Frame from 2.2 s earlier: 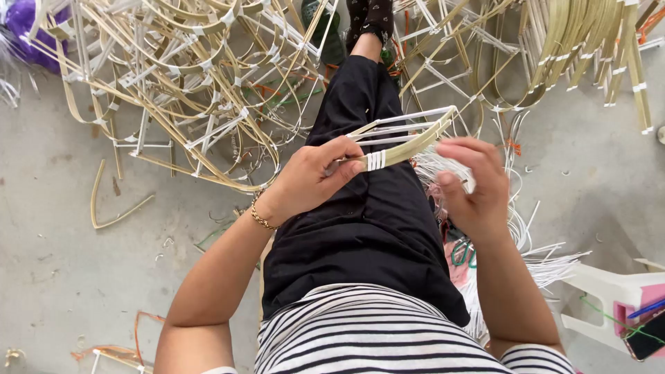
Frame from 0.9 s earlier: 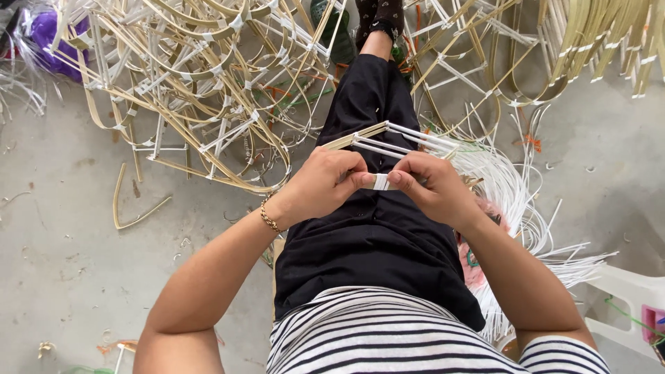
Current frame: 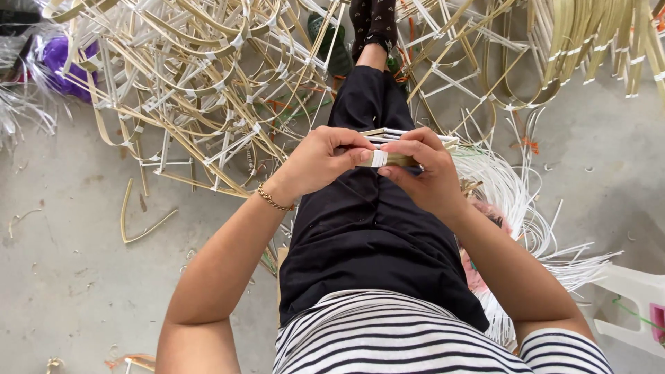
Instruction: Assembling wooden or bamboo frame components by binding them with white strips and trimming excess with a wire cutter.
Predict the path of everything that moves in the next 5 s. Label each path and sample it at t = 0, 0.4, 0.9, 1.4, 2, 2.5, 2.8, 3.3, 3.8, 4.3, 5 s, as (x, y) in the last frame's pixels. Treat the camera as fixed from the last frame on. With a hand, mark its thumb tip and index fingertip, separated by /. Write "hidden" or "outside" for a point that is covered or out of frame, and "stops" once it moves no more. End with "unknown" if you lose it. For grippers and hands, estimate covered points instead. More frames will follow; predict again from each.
U-shaped bamboo frame with white crossbars: (389, 146) (388, 118) (420, 131) (404, 147) (401, 147) (413, 100) (397, 137) (389, 142) (368, 131) (373, 186) (371, 182)
left hand: (366, 154)/(371, 152) (355, 111)/(366, 106) (404, 117)/(397, 97) (363, 106)/(365, 121) (400, 116)/(380, 118) (401, 248)/(390, 231) (356, 189)/(331, 149) (333, 149)/(324, 113) (401, 184)/(406, 168) (367, 234)/(357, 229) (370, 227)/(354, 221)
right hand: (382, 174)/(385, 150) (417, 141)/(445, 93) (469, 148)/(455, 124) (460, 158)/(448, 155) (435, 148)/(440, 154) (504, 126)/(452, 127) (478, 149)/(446, 155) (460, 168)/(440, 180) (429, 187)/(430, 181) (382, 237)/(383, 225) (376, 230)/(381, 225)

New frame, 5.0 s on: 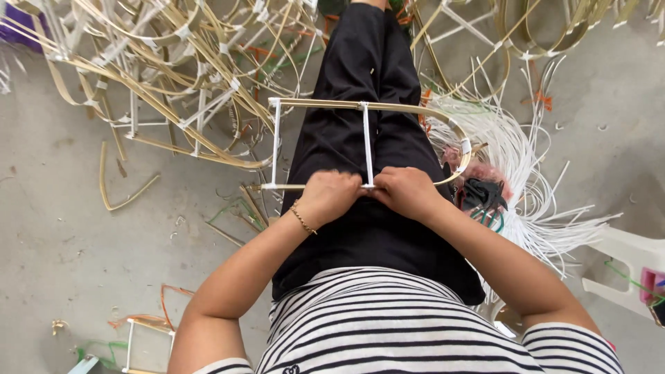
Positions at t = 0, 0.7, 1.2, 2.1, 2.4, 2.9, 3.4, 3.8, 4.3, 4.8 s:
U-shaped bamboo frame with white crossbars: (368, 144) (372, 139) (375, 151) (364, 139) (378, 118) hidden hidden hidden hidden hidden
U-shaped bamboo frame with white crossbars: hidden hidden hidden hidden hidden hidden hidden outside outside (441, 65)
left hand: (366, 192)/(350, 187) (309, 97)/(305, 61) (300, 86)/(303, 54) (291, 125)/(305, 98) (322, 181)/(329, 164) (269, 60)/(240, 22) (364, 140)/(359, 110) (364, 134)/(357, 109) (368, 134)/(360, 112) (356, 107)/(341, 81)
right hand: (372, 196)/(378, 191) (458, 109)/(442, 82) (449, 114)/(455, 71) (421, 142)/(439, 85) (439, 115)/(457, 72) (437, 120)/(451, 87) (507, 7)/outside outside outside (449, 108)/(455, 91)

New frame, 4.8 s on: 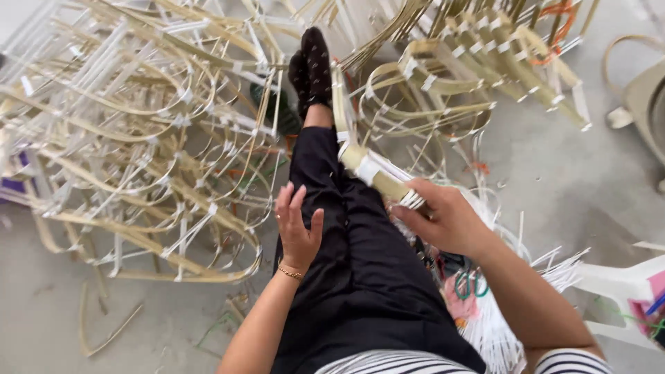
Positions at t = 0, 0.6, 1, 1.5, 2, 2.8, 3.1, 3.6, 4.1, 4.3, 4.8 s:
U-shaped bamboo frame with white crossbars: (382, 177) (364, 238) (367, 227) (367, 234) (374, 239) (379, 248) (382, 245) (397, 226) (392, 251) (390, 195) (365, 182)
U-shaped bamboo frame with white crossbars: (342, 109) (357, 158) stops
left hand: (320, 209)/(303, 189) (339, 270)/(332, 269) (340, 260)/(336, 261) (355, 259)/(350, 255) (329, 235)/(338, 238) (369, 261)/(367, 243) (365, 257)/(372, 237) (340, 234)/(339, 212) (328, 237)/(309, 193) (301, 210)/(337, 220) (267, 267)/(285, 229)
right hand: (399, 207)/(400, 191) (368, 267)/(369, 261) (363, 262)/(362, 248) (359, 277)/(352, 253) (354, 273)/(353, 249) (381, 250)/(382, 227) (378, 253)/(376, 227) (487, 189)/(452, 202) (500, 266)/(477, 272) (392, 351)/(410, 328) (397, 240)/(381, 216)

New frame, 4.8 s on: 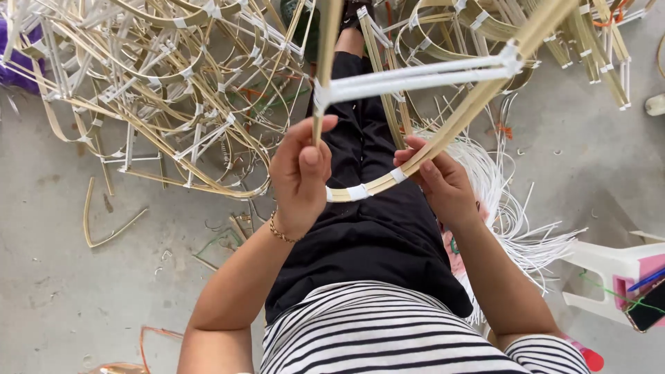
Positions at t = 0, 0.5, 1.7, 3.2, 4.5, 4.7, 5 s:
U-shaped bamboo frame with white crossbars: (416, 81) (363, 53) (388, 57) (371, 117) (369, 167) (369, 164) (368, 161)
left hand: (308, 147)/(326, 119) (275, 111)/(304, 100) (398, 197)/(400, 187) (283, 117)/(305, 145) (359, 217)/(345, 215) (359, 215)/(346, 215) (357, 209)/(345, 212)
right hand: (425, 164)/(411, 141) (443, 158)/(423, 138) (464, 79)/(434, 79) (454, 122)/(428, 139) (372, 219)/(374, 214) (372, 217)/(373, 213) (369, 212)/(373, 209)

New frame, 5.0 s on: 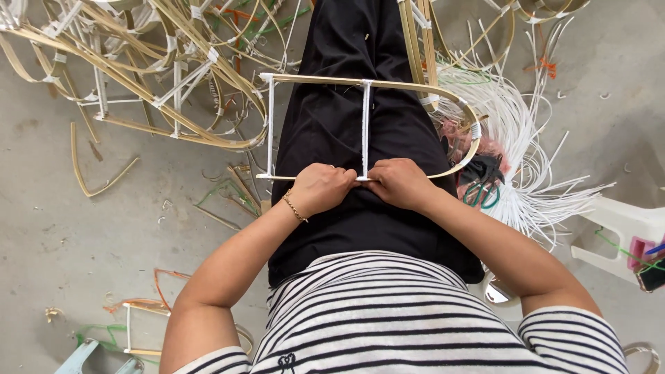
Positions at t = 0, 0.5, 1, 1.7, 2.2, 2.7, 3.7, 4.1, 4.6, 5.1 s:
U-shaped bamboo frame with white crossbars: (367, 130) (390, 77) (378, 138) (390, 158) (395, 158) (262, 189) (318, 261) (315, 267) (304, 295) (313, 294)
red-handled cutters: hidden hidden hidden hidden hidden (464, 193) (429, 209) (444, 206) (408, 209) (403, 211)
left hand: (355, 183)/(342, 185) (245, 77)/(126, 35) (302, 74)/(292, 34) (286, 82)/(316, 64) (288, 62)/(317, 47) (288, 70)/(287, 87) (356, 169)/(358, 190) (346, 168)/(351, 174) (349, 191)/(353, 211) (357, 197)/(359, 217)
right hand: (367, 186)/(372, 182) (469, 78)/(461, 101) (475, 125)/(478, 67) (476, 135)/(473, 99) (473, 163)/(480, 122) (500, 181)/(506, 168) (453, 215)/(451, 195) (445, 229)/(448, 196) (418, 248)/(399, 195) (415, 247)/(391, 195)

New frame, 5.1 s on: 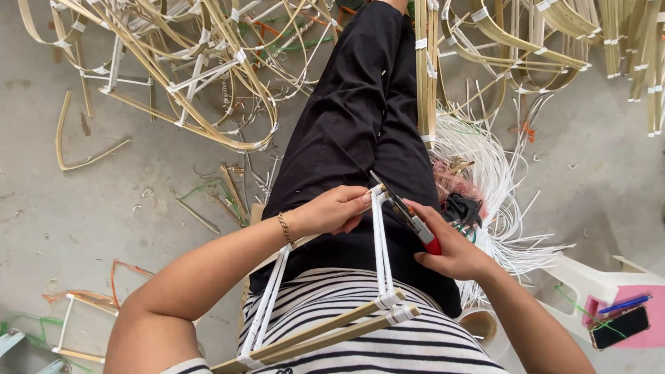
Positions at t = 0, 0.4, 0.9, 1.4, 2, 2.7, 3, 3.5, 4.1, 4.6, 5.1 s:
U-shaped bamboo frame with white crossbars: (306, 286) (301, 279) (299, 191) (318, 250) (304, 265) (303, 270) (303, 272) (297, 272) (298, 275) (308, 267) outside
red-handled cutters: (412, 219) (401, 214) (441, 160) (443, 157) (453, 188) (419, 210) (415, 215) (408, 214) (406, 213) (407, 225) (470, 194)
left hand: (372, 196)/(368, 217) (366, 192)/(362, 212) (313, 69)/(311, 68) (395, 202)/(397, 194) (378, 176)/(376, 180) (377, 184)/(388, 177) (380, 187)/(384, 187) (377, 193)/(379, 196) (374, 191)/(383, 192) (378, 202)/(392, 200) outside
right hand: (419, 258)/(405, 200) (402, 241)/(397, 204) (414, 196)/(411, 162) (420, 202)/(420, 161) (432, 236)/(431, 206) (423, 253)/(422, 190) (420, 255)/(418, 192) (418, 252)/(412, 189) (415, 243)/(411, 202) (404, 256)/(401, 224) (454, 213)/(463, 201)

